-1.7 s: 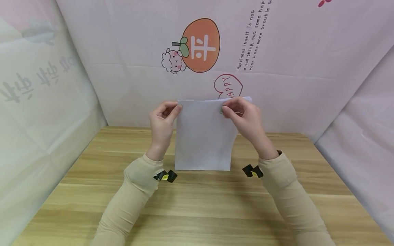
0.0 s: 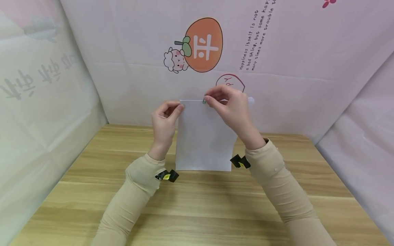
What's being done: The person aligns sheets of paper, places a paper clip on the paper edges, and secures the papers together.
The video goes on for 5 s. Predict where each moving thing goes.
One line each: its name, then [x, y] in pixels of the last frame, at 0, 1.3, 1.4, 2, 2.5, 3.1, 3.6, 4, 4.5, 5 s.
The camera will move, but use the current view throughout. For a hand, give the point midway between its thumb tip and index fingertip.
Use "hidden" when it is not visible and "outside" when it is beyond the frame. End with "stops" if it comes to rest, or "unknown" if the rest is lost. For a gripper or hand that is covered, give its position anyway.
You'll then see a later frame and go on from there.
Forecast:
small dark paper clip: [204, 100] [197, 97] [197, 97] [195, 97] [195, 98] stops
right hand: [210, 96] [202, 93] [202, 93] [199, 94] [200, 95] [199, 96] stops

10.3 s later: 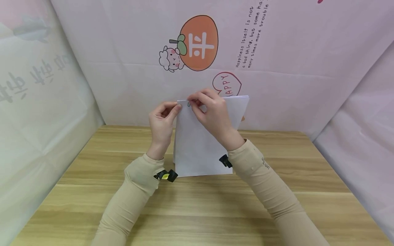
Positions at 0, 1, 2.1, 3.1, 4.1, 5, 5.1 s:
small dark paper clip: [189, 103] [188, 103] [186, 103] [183, 102] stops
right hand: [194, 101] [193, 99] [207, 100] [228, 98] [244, 98] [242, 112] [241, 113]

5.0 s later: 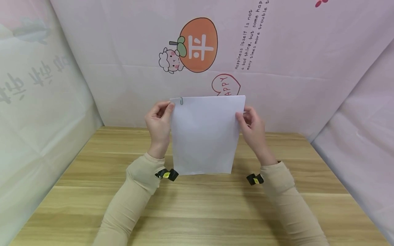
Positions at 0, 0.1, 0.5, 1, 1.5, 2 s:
right hand: [241, 113] [241, 114] [237, 120] [236, 128] [234, 137] [232, 139]

